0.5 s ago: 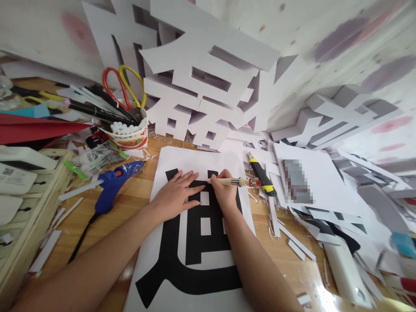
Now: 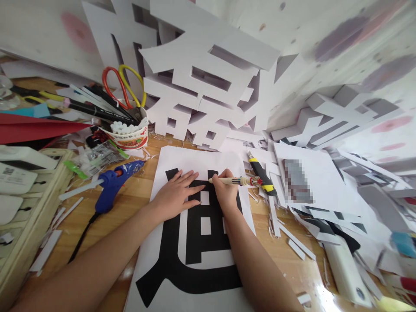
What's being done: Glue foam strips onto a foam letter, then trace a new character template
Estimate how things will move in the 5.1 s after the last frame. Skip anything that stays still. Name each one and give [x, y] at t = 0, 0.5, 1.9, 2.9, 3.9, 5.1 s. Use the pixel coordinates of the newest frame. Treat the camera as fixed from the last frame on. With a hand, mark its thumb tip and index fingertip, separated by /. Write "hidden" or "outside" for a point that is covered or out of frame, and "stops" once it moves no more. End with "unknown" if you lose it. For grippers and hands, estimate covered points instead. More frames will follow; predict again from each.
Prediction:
cream multicolor ballpoint pen: [233, 180] [233, 181] [222, 178] [217, 180] stops
right hand: [215, 176]/[221, 182] [215, 176]/[221, 182] [197, 172]/[205, 178] [193, 174]/[202, 181] stops

